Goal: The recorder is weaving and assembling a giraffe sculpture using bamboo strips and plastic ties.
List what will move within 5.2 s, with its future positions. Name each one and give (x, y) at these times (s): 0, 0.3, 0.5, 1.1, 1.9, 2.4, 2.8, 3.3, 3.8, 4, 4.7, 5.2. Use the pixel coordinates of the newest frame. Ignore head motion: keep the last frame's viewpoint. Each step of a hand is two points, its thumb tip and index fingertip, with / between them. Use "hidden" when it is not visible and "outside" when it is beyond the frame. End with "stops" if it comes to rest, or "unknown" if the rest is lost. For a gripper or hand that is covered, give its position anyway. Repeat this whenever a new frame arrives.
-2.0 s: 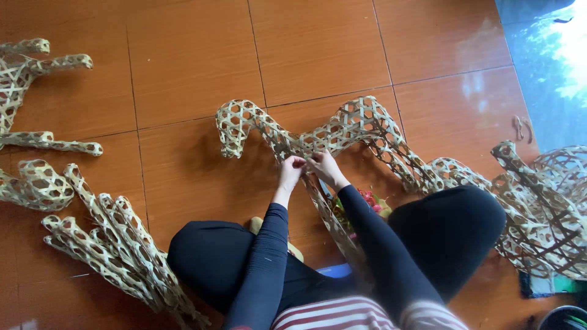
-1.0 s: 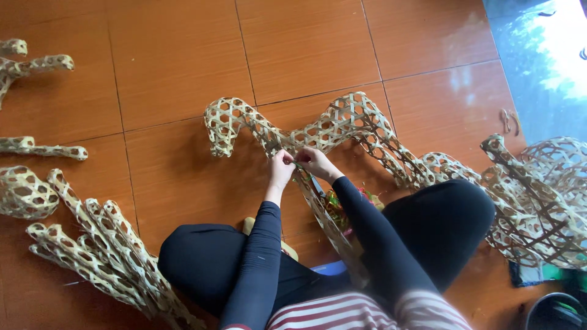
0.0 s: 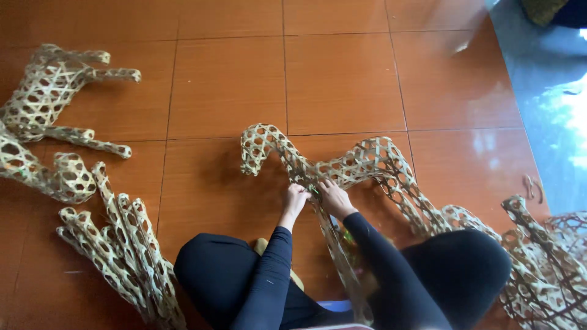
woven bamboo giraffe frame: (342, 171) (341, 169) (345, 167) (340, 168) (344, 167) (344, 167) (346, 168) (346, 166) (351, 163) (337, 172) (344, 154) (344, 154)
green plastic tie: (315, 192) (317, 192) (320, 193) (313, 193) (316, 184) (327, 187) (318, 184) (330, 169) (317, 168) (346, 160) (284, 144) (286, 136)
scissors with yellowish handles: (335, 223) (335, 223) (335, 223) (335, 223) (335, 223) (335, 223) (335, 223) (335, 223) (335, 223) (335, 223) (335, 223) (346, 218)
bundle of colorful plastic ties: (352, 238) (352, 238) (352, 238) (352, 238) (352, 238) (352, 238) (352, 238) (352, 238) (352, 238) (352, 238) (377, 210) (370, 181)
left hand: (309, 193)/(305, 194) (312, 182)/(310, 191) (312, 180)/(313, 189) (316, 183)/(313, 187) (318, 184)/(317, 186) (314, 188)/(312, 175) (311, 186)/(310, 183) (318, 187)/(318, 187) (316, 182)/(312, 177) (316, 177)/(314, 179) (277, 135)/(278, 137) (266, 125)/(276, 127)
right hand: (315, 198)/(318, 184) (323, 191)/(324, 190) (322, 181)/(323, 186) (316, 194)/(317, 187) (314, 191)/(309, 172) (313, 192)/(315, 188) (317, 190)/(317, 188) (320, 182)/(320, 179) (316, 177)/(310, 155) (346, 167)/(341, 156) (354, 221)/(359, 219) (350, 223)/(351, 219)

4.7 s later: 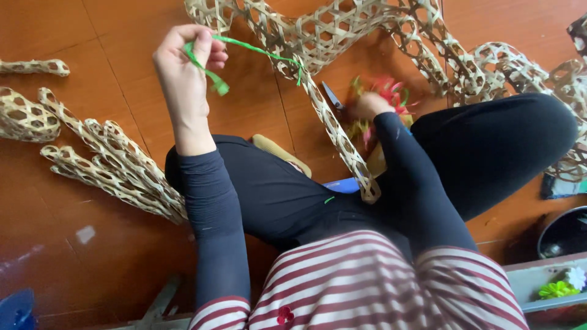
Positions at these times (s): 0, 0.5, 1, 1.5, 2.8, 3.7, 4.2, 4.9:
woven bamboo giraffe frame: (326, 39) (326, 39) (326, 39) (326, 39) (313, 43) (317, 44) (320, 40) (324, 30)
green plastic tie: (225, 40) (220, 27) (240, 46) (234, 37) (569, 64) (390, 130) (388, 130) (393, 128)
scissors with yellowish handles: (338, 106) (341, 112) (354, 85) (318, 73) (337, 134) stops
bundle of colorful plastic ties: (378, 103) (371, 73) stops
left hand: (207, 27)/(212, 30) (177, 14)/(200, 11) (187, 19)/(214, 20) (239, 40)/(260, 45) (303, 102)/(312, 90) (265, 74)/(263, 73) (255, 58)/(257, 60) (264, 37)/(258, 39)
right hand: (352, 111)/(358, 107) (347, 116)/(349, 111) (358, 96)/(364, 89) (317, 90)/(332, 75) outside (373, 107)/(361, 89) (370, 105)/(370, 101) (373, 89)/(375, 85)

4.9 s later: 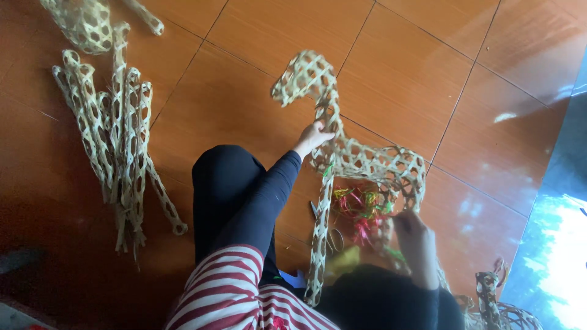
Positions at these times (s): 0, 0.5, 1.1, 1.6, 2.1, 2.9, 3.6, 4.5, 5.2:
woven bamboo giraffe frame: (365, 161) (416, 118) (402, 106) (412, 111) (411, 108) (407, 104) (409, 107) (406, 110) (413, 114)
green plastic tie: (394, 254) hidden hidden (333, 147) (337, 141) (345, 133) (349, 155) (376, 110) (343, 166)
left hand: (333, 136)/(326, 133) (364, 95)/(356, 88) (350, 115)/(346, 105) (361, 114)/(355, 104) (359, 115)/(356, 108) (352, 108)/(356, 93) (353, 101)/(354, 93) (363, 102)/(358, 93) (350, 110)/(357, 100)
right hand: (397, 219)/(398, 217) (396, 219)/(390, 213) (380, 206)/(380, 204) (353, 155)/(354, 153) (341, 143)/(343, 135) (346, 136)/(344, 135) (353, 143)/(352, 140) (383, 128)/(384, 137) (370, 115)/(364, 112)

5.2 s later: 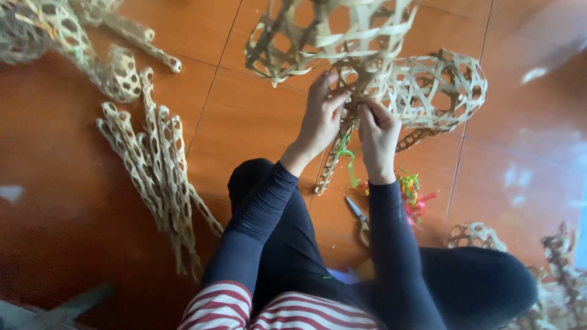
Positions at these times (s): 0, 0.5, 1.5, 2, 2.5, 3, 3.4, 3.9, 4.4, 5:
green plastic tie: (349, 160) (400, 157) (375, 150) (361, 146) (323, 162) (330, 144) (311, 148) (346, 155) (378, 154) (407, 126)
left hand: (344, 103)/(348, 92) (344, 110)/(344, 107) (347, 122)/(352, 116) (346, 127)/(340, 121) (342, 116)/(344, 115) (332, 112)/(332, 110) (349, 128)/(342, 129) (344, 132)/(349, 126) (349, 128)/(353, 120) (350, 120)/(355, 115)
right hand: (364, 104)/(357, 102) (359, 107)/(367, 109) (358, 131)/(357, 120) (356, 135)/(355, 124) (358, 126)/(353, 109) (360, 121)/(366, 115) (361, 125)/(368, 122) (349, 134)/(358, 127) (353, 137)/(360, 133) (357, 135)/(358, 121)

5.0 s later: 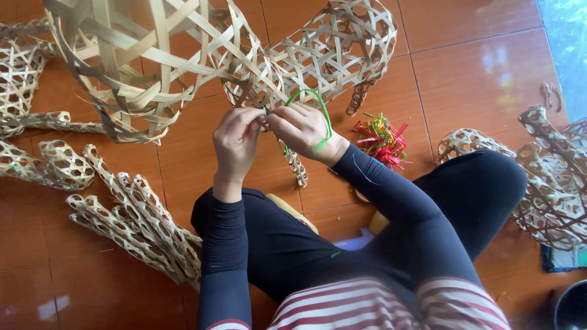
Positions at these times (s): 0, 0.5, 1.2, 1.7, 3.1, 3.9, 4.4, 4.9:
woven bamboo giraffe frame: (303, 64) (307, 68) (302, 71) (299, 72) (293, 73) (288, 76) (294, 80) (300, 81)
green plastic tie: (316, 96) (308, 100) (257, 115) (254, 109) (257, 155) (252, 154) (256, 157) (255, 158)
scissors with yellowish handles: (361, 196) (361, 196) (361, 196) (361, 196) (361, 196) (334, 174) (276, 192) (248, 159)
left hand: (262, 115)/(261, 110) (258, 120)/(247, 113) (255, 120)/(254, 125) (252, 112)/(254, 117) (244, 113)/(239, 114) (233, 113)/(238, 114) (239, 112)/(243, 115) (242, 116)/(247, 118)
right hand: (277, 126)/(267, 115) (264, 124)/(261, 113) (269, 108)/(267, 104) (259, 180)/(255, 168) (315, 160)/(320, 161) (335, 180)/(348, 175) (302, 188)/(298, 178) (273, 157)/(264, 147)

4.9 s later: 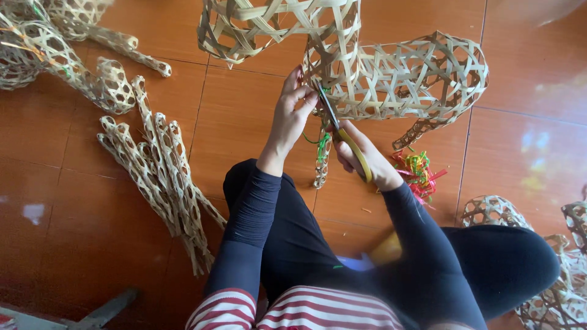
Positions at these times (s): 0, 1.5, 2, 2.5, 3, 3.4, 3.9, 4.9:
woven bamboo giraffe frame: (383, 82) (395, 90) (402, 96) (391, 90) (413, 116) (427, 132) (414, 132) (461, 92)
green plastic tie: (310, 140) (318, 144) (356, 134) (350, 173) (370, 150) (412, 172) (397, 172) (463, 154)
scissors with yellowish handles: (340, 133) (368, 188) (357, 209) stops
woven bamboo leg tube: hidden hidden hidden hidden hidden (191, 213) (194, 200) (334, 97)
left hand: (314, 96)/(317, 100) (330, 109)/(329, 110) (337, 116)/(334, 112) (336, 112)/(332, 108) (362, 127)/(359, 125) (202, 214)/(192, 208) (213, 242)/(210, 241) (337, 107)/(339, 92)
right hand: (336, 144)/(327, 132) (359, 186)/(370, 183) (334, 144)/(336, 131) (356, 177)/(360, 180) (356, 144)/(361, 136) (386, 165)/(384, 177) (387, 160)/(385, 165) (438, 147)/(437, 138)

